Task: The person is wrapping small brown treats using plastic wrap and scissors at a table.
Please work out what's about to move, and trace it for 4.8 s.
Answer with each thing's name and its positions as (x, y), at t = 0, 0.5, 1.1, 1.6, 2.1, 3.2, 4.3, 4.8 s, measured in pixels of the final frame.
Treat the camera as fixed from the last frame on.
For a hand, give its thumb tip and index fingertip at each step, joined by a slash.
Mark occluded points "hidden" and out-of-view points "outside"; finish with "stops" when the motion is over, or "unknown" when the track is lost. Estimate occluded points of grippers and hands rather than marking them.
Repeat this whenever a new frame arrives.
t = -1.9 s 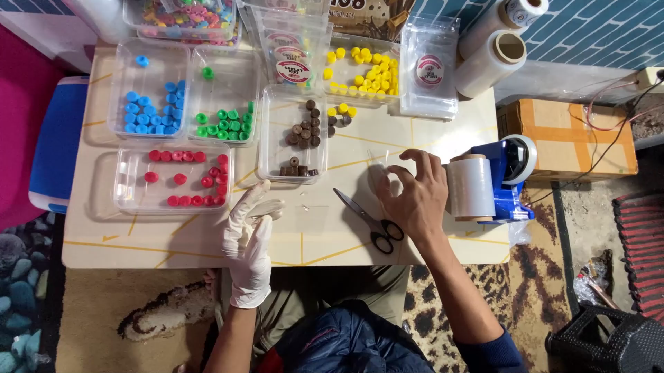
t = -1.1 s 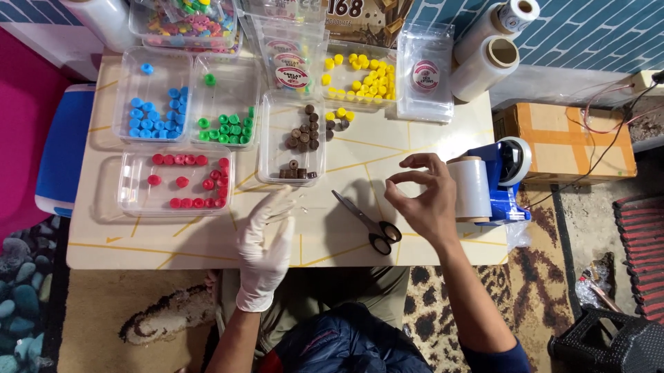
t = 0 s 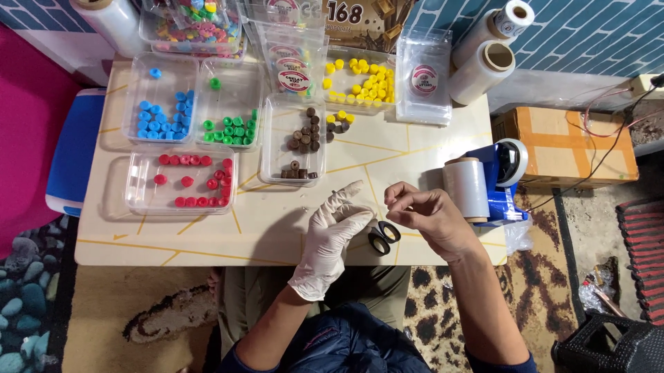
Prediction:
small piece of clear plastic wrap: (380, 213) (387, 217) (380, 227) (382, 228) (385, 226) (385, 227) (386, 220) (394, 212)
left hand: (375, 211)/(362, 191) (371, 229)/(357, 182) (369, 243)/(365, 188) (372, 245)/(367, 191) (371, 246)/(373, 195) (371, 237)/(370, 188) (373, 239)/(382, 190) (392, 238)/(378, 193)
right hand: (391, 219)/(389, 218) (397, 219)/(395, 211) (385, 232)/(384, 225) (388, 228)/(388, 226) (396, 225)/(392, 222) (392, 235)/(390, 228) (394, 228)/(397, 203) (404, 214)/(410, 194)

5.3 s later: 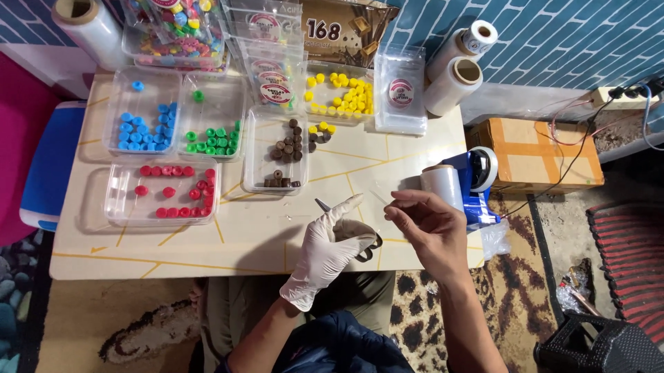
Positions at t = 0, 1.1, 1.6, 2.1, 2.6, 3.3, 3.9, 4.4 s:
small piece of clear plastic wrap: (373, 216) (366, 215) (351, 224) (353, 228) (351, 229) (347, 231) (350, 228) (339, 234)
left hand: (377, 240)/(364, 201) (332, 221)/(355, 194) (310, 218)/(360, 206) (324, 224)/(359, 204) (322, 219)/(328, 198) (321, 223)/(357, 210) (345, 231)/(360, 213) (334, 239)/(340, 216)
right hand: (387, 212)/(393, 193) (376, 213)/(371, 209) (364, 244)/(353, 236) (364, 253)/(354, 242) (385, 216)/(391, 205) (350, 248)/(347, 241) (355, 262)/(340, 248) (340, 274)/(329, 264)

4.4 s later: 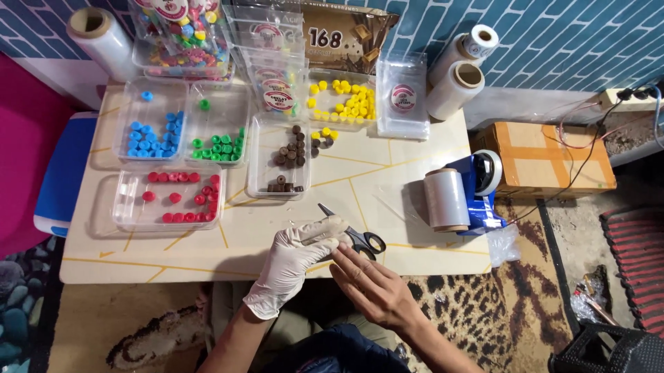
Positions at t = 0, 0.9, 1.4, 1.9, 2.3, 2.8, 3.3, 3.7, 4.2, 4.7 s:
small yellow cap: hidden hidden hidden hidden hidden hidden (348, 166) (366, 202) (356, 240) (348, 240)
small piece of clear plastic wrap: (339, 238) (309, 228) (305, 222) (307, 225) (306, 227) (305, 225) (307, 221) (325, 224) (342, 234) (342, 236)
left hand: (335, 243)/(341, 220) (310, 239)/(309, 216) (307, 233)/(308, 211) (307, 234)/(310, 217) (308, 238)/(305, 212) (304, 241)/(303, 213) (310, 236)/(306, 204) (336, 241)/(327, 208) (354, 245)/(351, 217) (347, 250)/(349, 215)
right hand: (340, 278)/(329, 268) (381, 113)/(378, 109) (342, 82)/(334, 73) (332, 78)/(328, 82) (331, 80)/(323, 66) (333, 74)/(332, 78) (351, 171)/(350, 160) (369, 208)/(368, 194) (355, 250)/(357, 234) (354, 245)/(350, 238)

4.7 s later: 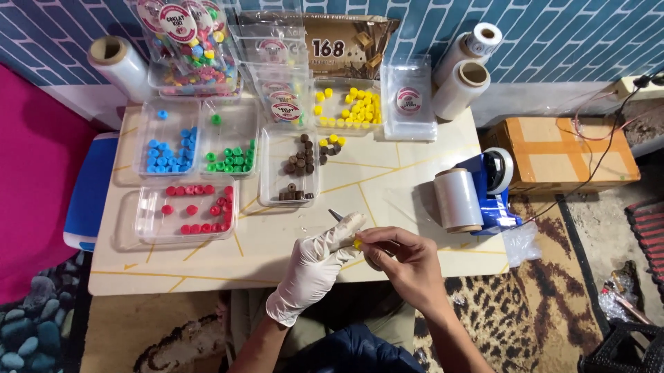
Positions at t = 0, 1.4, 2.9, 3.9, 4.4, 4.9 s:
left hand: (358, 253)/(358, 219) (371, 259)/(368, 220) (359, 247)/(354, 218) (366, 250)/(354, 217) stops
right hand: (364, 249)/(359, 241) (363, 257)/(376, 225) (365, 249)/(373, 216) (362, 246)/(364, 227) (362, 241)/(359, 230) (363, 244)/(358, 238)

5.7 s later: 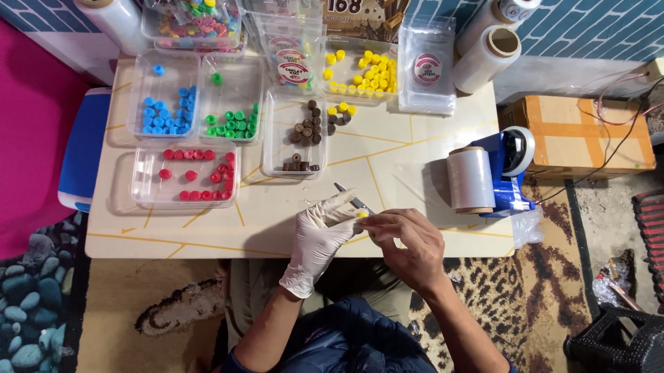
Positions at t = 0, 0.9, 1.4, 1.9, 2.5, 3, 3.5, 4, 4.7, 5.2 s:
small yellow cap: (361, 216) (358, 219) hidden hidden (364, 206) (362, 200) (361, 204) (361, 216) (367, 221) (381, 219)
left hand: (376, 224)/(362, 196) (358, 219)/(361, 202) (361, 218)/(359, 202) (349, 205)/(354, 190) (358, 205)/(364, 190) (358, 202)/(366, 185) (358, 207)/(360, 183) (366, 235)/(359, 207) (369, 236)/(371, 213) (375, 235)/(373, 220)
right hand: (372, 219)/(371, 236) (367, 221)/(359, 227) (367, 223)/(356, 231) (367, 227)/(364, 209) (383, 223)/(368, 213) (378, 221)/(362, 214) (371, 211)/(365, 214) (367, 221)/(366, 224) (367, 231)/(375, 227) (375, 228)/(385, 227)

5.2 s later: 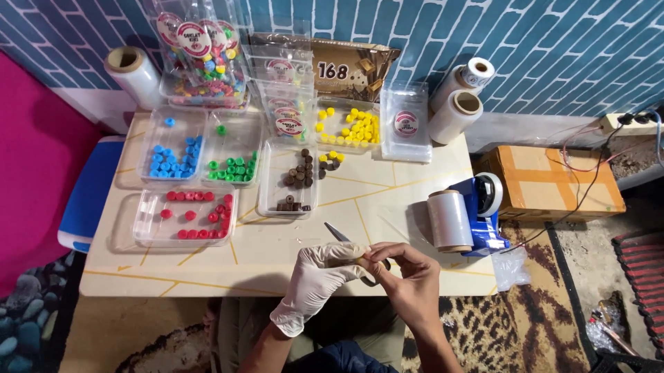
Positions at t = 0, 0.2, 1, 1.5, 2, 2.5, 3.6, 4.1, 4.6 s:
small yellow cap: (367, 255) (367, 252) (363, 251) (366, 254) (374, 256) (375, 247) (352, 248) (355, 256) (358, 261)
left hand: (363, 270)/(361, 256) (362, 268)/(360, 252) (356, 257)/(360, 245) (360, 254)/(362, 248) (361, 267)/(370, 264) (362, 266)/(368, 246) (347, 249)/(352, 245) (354, 267)/(357, 252) (353, 265)/(355, 259)
right hand: (362, 262)/(371, 261) (365, 260)/(371, 257) (360, 260)/(363, 252) (369, 260)/(366, 264) (374, 269)/(374, 281) (375, 255)/(376, 250) (357, 253)/(354, 254) (354, 261)/(365, 261) (358, 268)/(365, 246)

